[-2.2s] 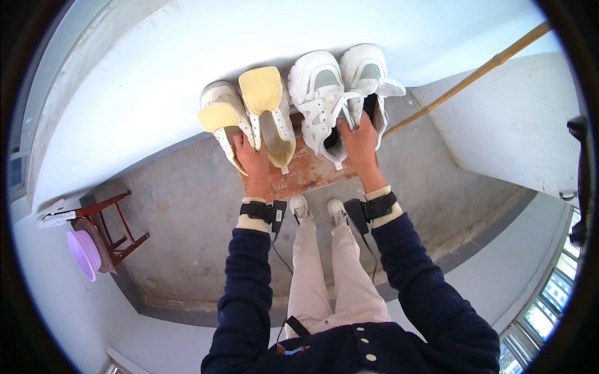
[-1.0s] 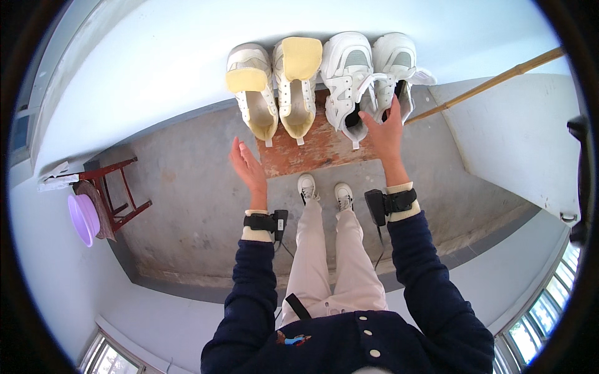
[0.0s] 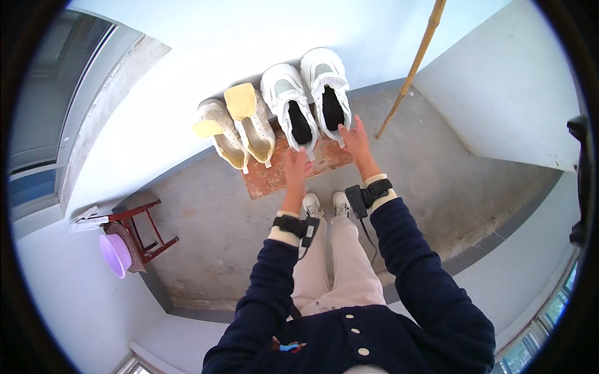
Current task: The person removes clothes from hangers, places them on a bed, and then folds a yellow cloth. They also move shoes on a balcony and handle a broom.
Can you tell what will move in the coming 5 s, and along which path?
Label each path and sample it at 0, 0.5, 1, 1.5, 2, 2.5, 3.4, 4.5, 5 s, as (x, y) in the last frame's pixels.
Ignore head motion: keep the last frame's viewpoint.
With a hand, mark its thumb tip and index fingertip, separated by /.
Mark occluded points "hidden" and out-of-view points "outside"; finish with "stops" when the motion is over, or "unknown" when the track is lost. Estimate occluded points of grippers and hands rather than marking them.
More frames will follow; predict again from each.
bamboo pole with metal hook: (419, 58) (419, 58) (419, 58) (419, 58) (419, 58) (419, 58) (419, 58) (419, 58) (410, 3)
left hand: (300, 151)/(296, 148) (302, 146)/(291, 132) (301, 146)/(293, 136) (302, 150)/(293, 137) (301, 147)/(296, 137) (241, 172)/(241, 173) (245, 163)/(239, 149) (261, 138)/(258, 125) (425, 15)/(414, 12)
right hand: (340, 127)/(355, 117) (346, 130)/(351, 107) (332, 136)/(345, 121) (337, 139)/(345, 122) (338, 130)/(352, 122) (303, 172)/(305, 170) (280, 152)/(283, 137) (356, 148)/(349, 144) (472, 138)/(462, 131)

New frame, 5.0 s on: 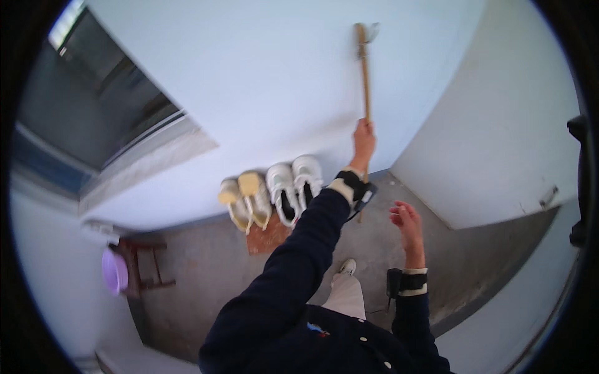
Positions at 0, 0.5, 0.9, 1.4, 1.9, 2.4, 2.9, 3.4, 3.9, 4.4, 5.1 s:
bamboo pole with metal hook: (367, 112) (353, 182) (155, 276) (124, 233) (126, 202) (140, 194) (126, 204) (124, 210) (134, 197) (154, 190) (162, 187)
left hand: (371, 124)/(366, 122) (352, 207)/(356, 196) (172, 274)/(177, 265) (136, 233)/(139, 227) (135, 204)/(138, 199) (148, 197)/(153, 197) (135, 207)/(137, 205) (132, 212)/(134, 209) (141, 200)/(143, 200) (162, 194)/(164, 195) (170, 190)/(174, 189)
right hand: (402, 206)/(396, 202) (343, 227)/(344, 209) (220, 289)/(215, 270) (188, 263)/(187, 253) (171, 234)/(174, 229) (166, 232)/(168, 227) (171, 233)/(172, 228) (161, 240)/(163, 235) (171, 241)/(174, 237) (180, 242)/(183, 238) (194, 246)/(199, 242)

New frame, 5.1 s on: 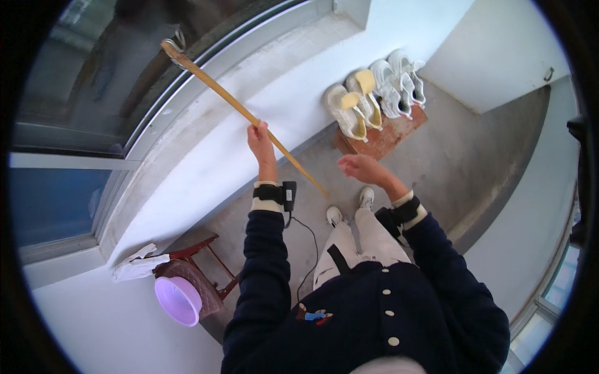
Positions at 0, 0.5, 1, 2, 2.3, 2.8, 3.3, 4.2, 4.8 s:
bamboo pole with metal hook: (253, 120) (254, 119) (282, 133) hidden hidden hidden hidden hidden hidden
white and yellow door: (496, 54) (496, 54) (496, 54) (496, 54) (496, 54) (496, 54) (496, 54) (543, 40) (541, 39)
left hand: (262, 122)/(262, 123) (261, 129)/(256, 127) (274, 130)/(259, 137) (526, 97)/(523, 95) (536, 93)/(533, 90) (539, 71)/(530, 63) (533, 65)/(527, 60) (537, 64)/(537, 61) (524, 58)/(521, 59)
right hand: (343, 170)/(340, 165) (353, 165)/(349, 160) (423, 155)/(415, 151) (551, 147)/(547, 147) (557, 142)/(553, 142) (561, 119)/(559, 119) (546, 78)/(544, 78) (522, 54)/(519, 54) (524, 55)/(521, 53)

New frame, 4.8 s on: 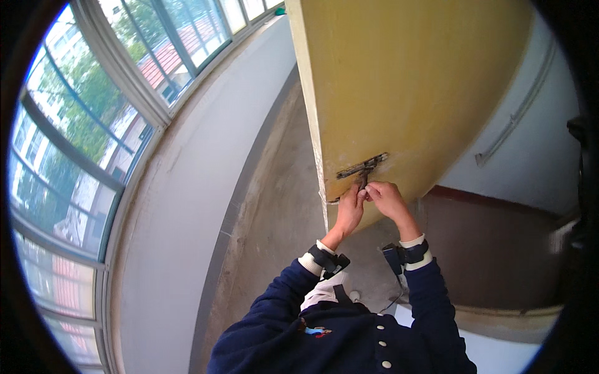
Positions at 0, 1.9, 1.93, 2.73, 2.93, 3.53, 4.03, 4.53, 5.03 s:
white and yellow door: (398, 98) (342, 122) (339, 124) (306, 103) (281, 102) (292, 164) (292, 164) hidden hidden
left hand: (362, 189)/(361, 191) (312, 218)/(308, 223) (311, 219)/(308, 225) (322, 200)/(312, 205) (307, 190)/(299, 196) (438, 268)/(436, 279) (534, 229)/(528, 228) (551, 206)/(547, 210) (568, 221)/(567, 219)
right hand: (367, 189)/(371, 194) (320, 202)/(314, 213) (319, 204)/(315, 215) (317, 187)/(316, 194) (298, 179)/(300, 187) (393, 258)/(402, 248) (514, 307)/(515, 293) (552, 296)/(551, 291) unknown

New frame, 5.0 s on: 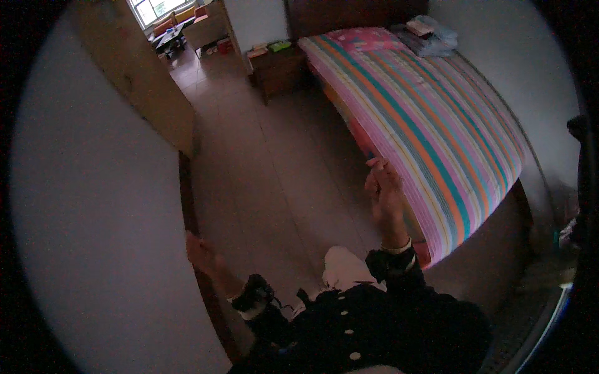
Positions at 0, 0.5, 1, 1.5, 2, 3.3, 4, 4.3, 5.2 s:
left hand: (199, 243)/(190, 232) (167, 111)/(172, 119) (159, 70)/(162, 72) (167, 32)/(169, 35) (162, 32)/(163, 33) (107, 71)/(110, 71) (80, 105)/(82, 104) (70, 116)/(73, 115) (50, 154)/(51, 154)
right hand: (380, 162)/(373, 169) (275, 46)/(271, 55) (217, 23)/(216, 28) (210, 13)/(208, 17) (184, 16)/(184, 17) (119, 55)/(120, 57) (87, 92)/(88, 93) (77, 102)/(78, 103) (53, 144)/(55, 145)

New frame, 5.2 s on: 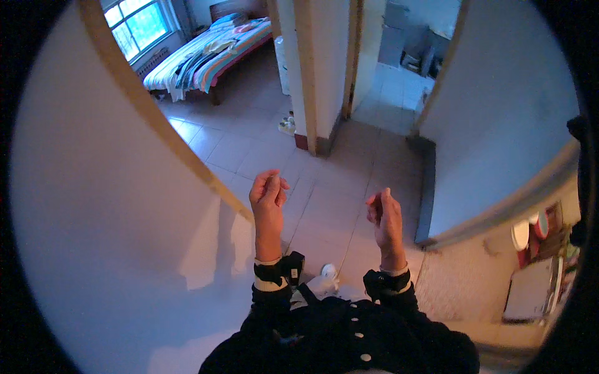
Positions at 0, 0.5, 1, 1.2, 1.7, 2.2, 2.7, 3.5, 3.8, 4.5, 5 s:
pale yellow fleece-lined top: (221, 45) (221, 45) (221, 45) (221, 45) (221, 45) (221, 45) (221, 45) (221, 45) (219, 45) (216, 31) (219, 33)
left hand: (274, 176)/(278, 179) (235, 79)/(238, 88) (188, 73)/(192, 76) (191, 57)/(194, 60) (188, 44)/(191, 46) (201, 39)/(204, 39) (213, 42)/(214, 45) (213, 52)/(208, 54) (213, 52)/(211, 53) (217, 35)/(218, 37) (220, 37)/(219, 37)
right hand: (389, 189)/(370, 205) (313, 63)/(308, 72) (232, 53)/(230, 58) (233, 41)/(231, 46) (229, 26)/(227, 30) (228, 25)/(227, 28) (230, 38)/(230, 40) (236, 46)/(237, 45) (235, 45)/(237, 44) (232, 42)/(232, 43) (230, 39)/(231, 39)

